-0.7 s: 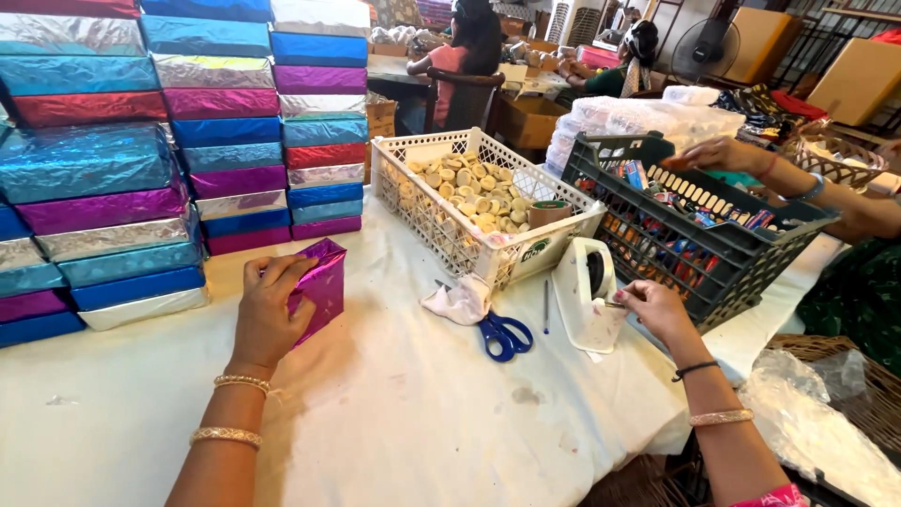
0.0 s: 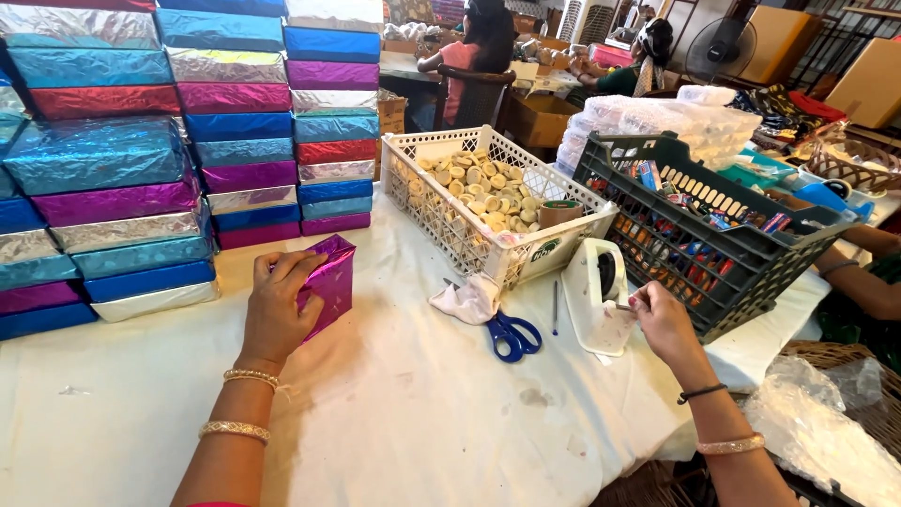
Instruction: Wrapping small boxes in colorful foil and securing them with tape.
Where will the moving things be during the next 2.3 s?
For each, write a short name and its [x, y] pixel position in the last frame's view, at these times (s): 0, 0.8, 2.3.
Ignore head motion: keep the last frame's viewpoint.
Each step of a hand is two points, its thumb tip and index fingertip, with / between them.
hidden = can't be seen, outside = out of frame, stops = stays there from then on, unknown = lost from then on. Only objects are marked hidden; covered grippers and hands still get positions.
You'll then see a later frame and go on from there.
right hand: [631, 300]/[637, 301] [629, 323]/[634, 321] [333, 255]/[337, 251]

